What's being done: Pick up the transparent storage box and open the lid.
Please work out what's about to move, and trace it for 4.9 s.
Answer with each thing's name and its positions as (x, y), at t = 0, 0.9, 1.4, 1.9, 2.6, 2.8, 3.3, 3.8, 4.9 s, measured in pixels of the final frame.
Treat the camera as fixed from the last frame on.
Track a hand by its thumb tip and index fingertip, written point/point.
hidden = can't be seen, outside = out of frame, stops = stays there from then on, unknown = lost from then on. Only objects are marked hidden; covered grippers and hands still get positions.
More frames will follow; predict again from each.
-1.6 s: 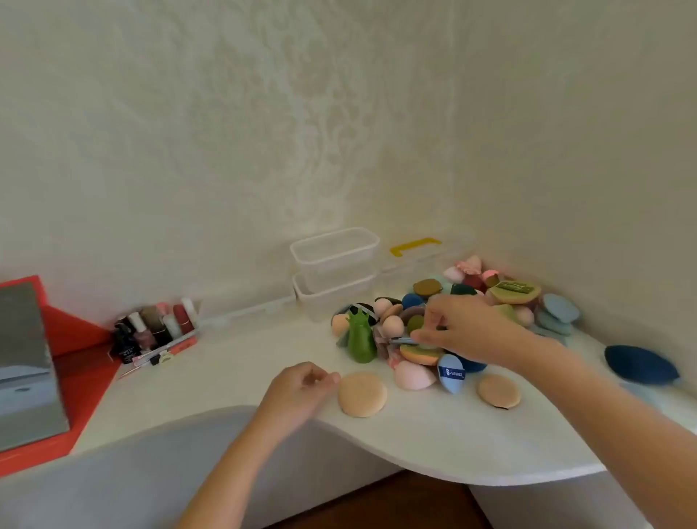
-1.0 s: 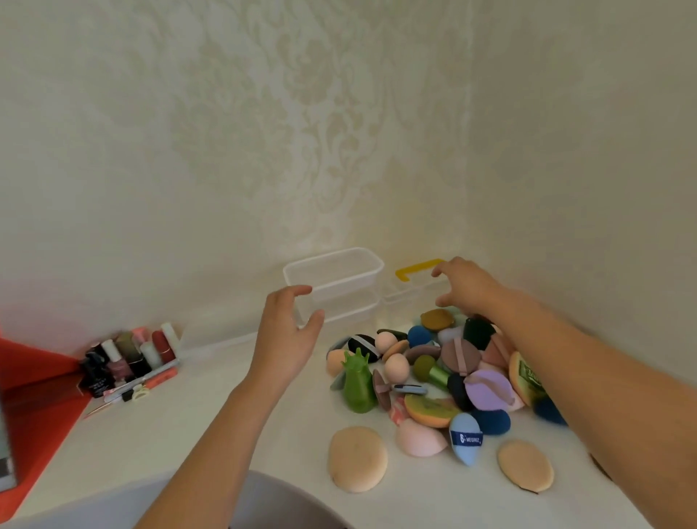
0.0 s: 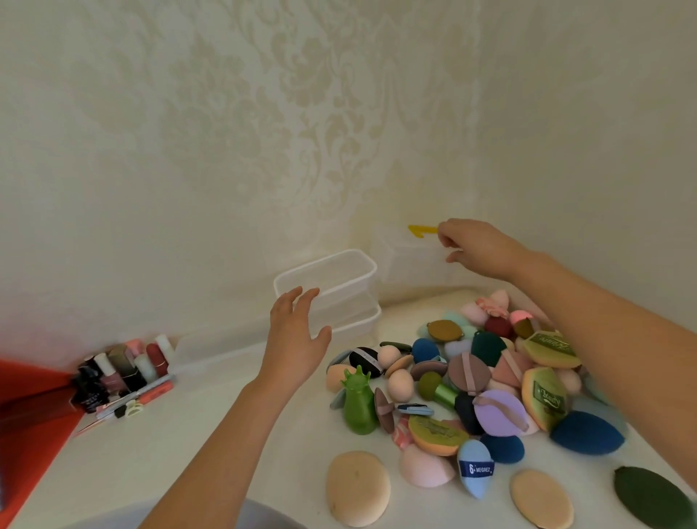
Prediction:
transparent storage box with yellow handle: (433, 254) (301, 246) (345, 346) (349, 366) (355, 365) (352, 333) (199, 303) (209, 329) (234, 396)
left hand: (326, 323)/(314, 283) (227, 264)/(251, 260) (279, 389)/(286, 343) (276, 413)/(278, 353) (305, 387)/(238, 338) (369, 430)/(249, 300) (291, 348)/(225, 290) (313, 372)/(249, 321) (46, 294)/(218, 267)
right hand: (449, 257)/(452, 248) (357, 251)/(336, 232) (396, 308)/(405, 325) (463, 276)/(456, 281) (448, 288)/(443, 287) (414, 262)/(434, 283) (309, 368)/(305, 344) (307, 420)/(336, 387) (331, 296)/(327, 318)

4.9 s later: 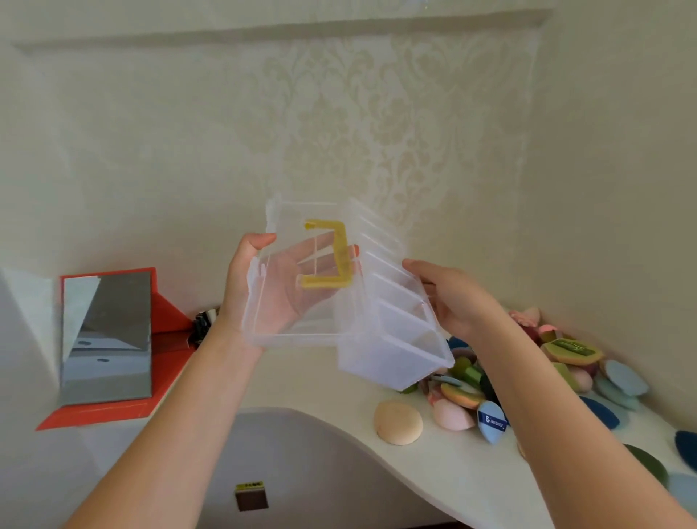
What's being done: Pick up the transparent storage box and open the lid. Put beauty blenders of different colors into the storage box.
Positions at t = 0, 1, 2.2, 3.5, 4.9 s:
transparent storage box with yellow handle: (359, 294) (328, 302) (298, 394) (303, 398) (328, 375)
large beige round puff: (397, 422) (397, 422) (397, 422) (392, 398) (341, 406)
left hand: (290, 232)/(345, 238) (280, 310)/(290, 312) (246, 377)/(261, 398) (258, 412)/(274, 417) (338, 430)/(338, 444)
right hand: (401, 269)/(397, 283) (364, 303)/(371, 320) (427, 407)/(426, 406) (395, 396)/(406, 386) (357, 409)/(340, 394)

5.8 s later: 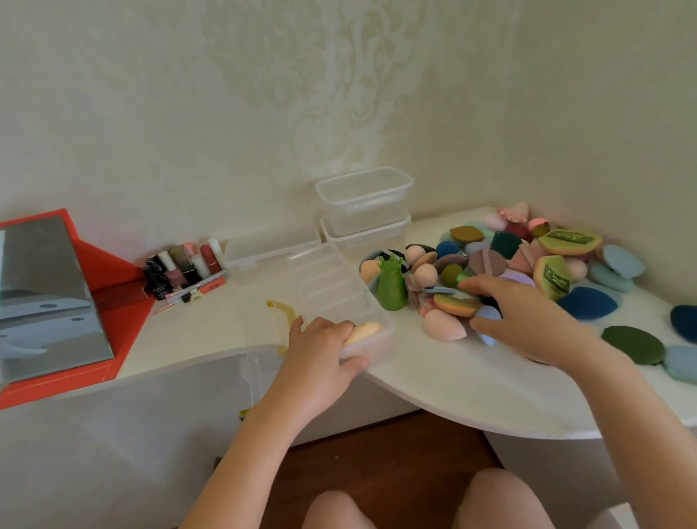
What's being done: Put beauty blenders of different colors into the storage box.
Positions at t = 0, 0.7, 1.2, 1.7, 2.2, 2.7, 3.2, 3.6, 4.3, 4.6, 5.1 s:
large beige round puff: (362, 333) (361, 339) (360, 339) (357, 342) (348, 346) (362, 336) (363, 338) (357, 338) (359, 339) stops
orange and green hexagonal puff: (456, 304) (394, 270) (354, 304) (344, 316) (340, 333) (360, 325) hidden hidden hidden hidden hidden
orange and green hexagonal puff: (552, 277) (552, 277) (552, 277) (552, 277) (552, 277) (552, 277) (552, 277) (559, 280) (556, 234) (443, 235) (357, 302)
left hand: (367, 347)/(354, 341) (366, 353)/(355, 345) (369, 365)/(356, 341) (369, 371)/(348, 343) (367, 368)/(347, 325) (376, 363)/(369, 322) (376, 359)/(359, 332) (372, 369)/(354, 347) (370, 359)/(370, 334) (375, 356)/(369, 341) (371, 351)/(369, 341)
right hand: (471, 316)/(457, 281) (411, 265)/(399, 253) (363, 290)/(359, 286) (347, 305)/(348, 303) (349, 316)/(363, 337) (412, 302)/(407, 303) (525, 308)/(522, 297) (556, 289)/(565, 269) (567, 214)/(574, 244) (465, 230)/(454, 233) (362, 303)/(386, 310)

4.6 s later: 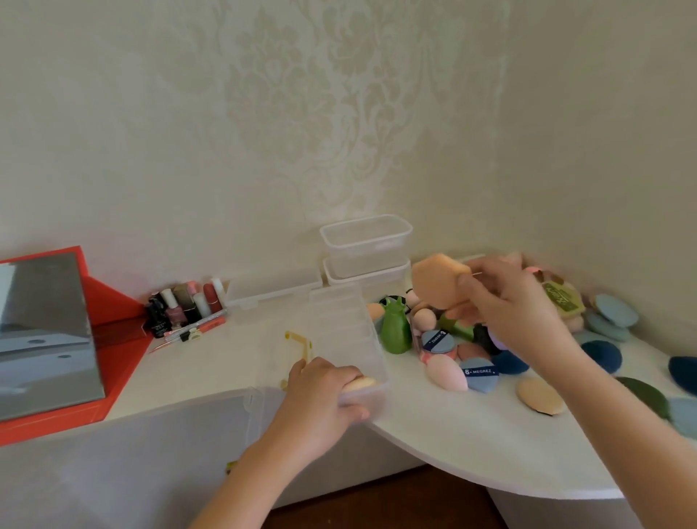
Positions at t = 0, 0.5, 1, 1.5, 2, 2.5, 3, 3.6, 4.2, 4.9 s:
orange and green hexagonal puff: (440, 280) (357, 343) (360, 341) (352, 350) (352, 355) (350, 369) (353, 383) (340, 383) (346, 376) (362, 373)
left hand: (374, 402)/(368, 385) (370, 395)/(368, 385) (362, 402)/(367, 389) (355, 400)/(371, 386) (356, 391)/(376, 358) (350, 403)/(378, 372) (350, 407)/(378, 379) (348, 411)/(360, 387) (349, 390)/(347, 342) (389, 407)/(368, 352)
right hand: (460, 276)/(451, 279) (362, 345)/(386, 353) (366, 345)/(375, 349) (356, 360)/(377, 353) (354, 343)/(376, 348) (365, 356)/(378, 364) (363, 373)/(366, 386) (358, 365)/(369, 373) (356, 380)/(353, 379) (445, 310)/(445, 326)

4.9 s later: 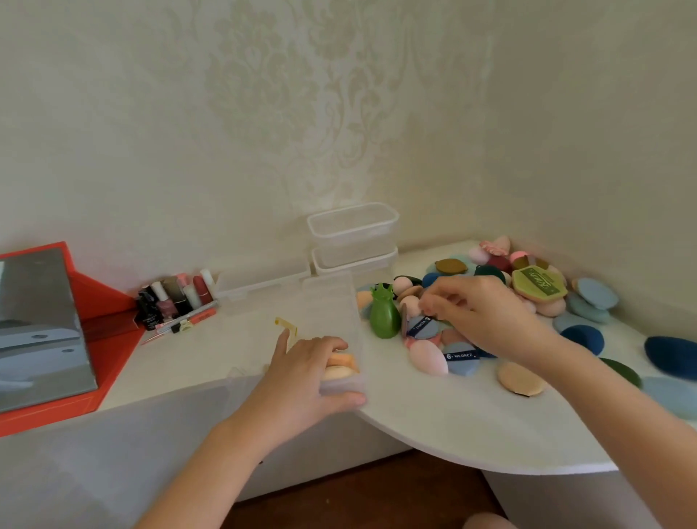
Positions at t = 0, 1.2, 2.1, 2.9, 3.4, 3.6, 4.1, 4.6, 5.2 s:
orange and green hexagonal puff: (539, 284) (369, 281) (329, 348) (346, 347) stops
lavender puff with ribbon: (488, 314) (488, 314) (488, 314) (486, 313) (485, 312) (485, 314) (406, 283) (340, 334) hidden
left hand: (370, 392)/(351, 339) (371, 390)/(336, 312) (368, 391)/(335, 337) (368, 395)/(343, 359) (375, 397)/(341, 367) (373, 394)/(342, 364) (375, 391)/(346, 355) (374, 390)/(358, 343) (374, 394)/(342, 333)
right hand: (424, 297)/(424, 312) (383, 275)/(371, 266) (329, 338)/(328, 342) (487, 305)/(475, 306) (490, 314)/(479, 304) (492, 322)/(471, 309) (405, 290)/(388, 264) (323, 328)/(333, 328) (343, 328)/(360, 337)

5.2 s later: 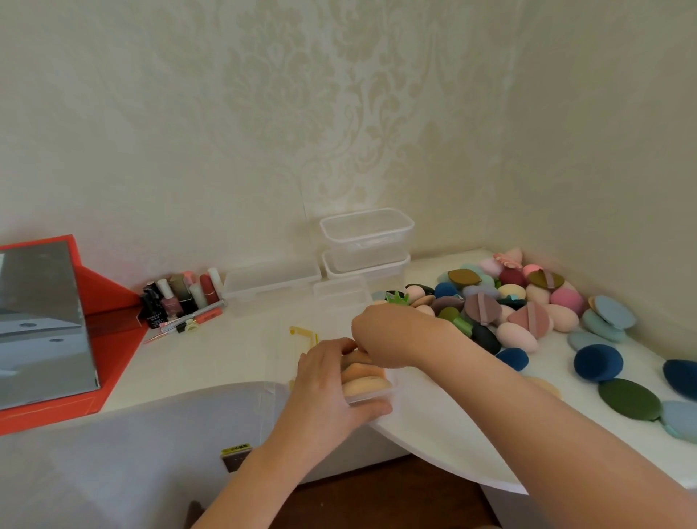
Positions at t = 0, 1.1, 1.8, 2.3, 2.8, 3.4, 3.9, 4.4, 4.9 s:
light blue puff with navy band: hidden (483, 357) (365, 339) hidden hidden hidden hidden hidden hidden
thin beige round puff: (544, 387) (544, 387) (544, 387) (544, 387) (544, 387) (540, 400) (424, 329) (360, 343) hidden
left hand: (392, 408)/(359, 343) (394, 407)/(366, 361) (396, 407)/(376, 359) (393, 400)/(373, 355) (394, 397)/(364, 368) (395, 401)/(364, 352) (394, 396)/(367, 363) (394, 394)/(386, 348) (392, 397)/(377, 355)
right hand: (361, 338)/(380, 349) (478, 351)/(476, 350) (369, 325)/(364, 323) (366, 340)/(361, 346) (402, 340)/(402, 350) (538, 397)/(536, 383) (425, 320)/(425, 326) (377, 327)/(383, 341) (373, 333)/(377, 342)

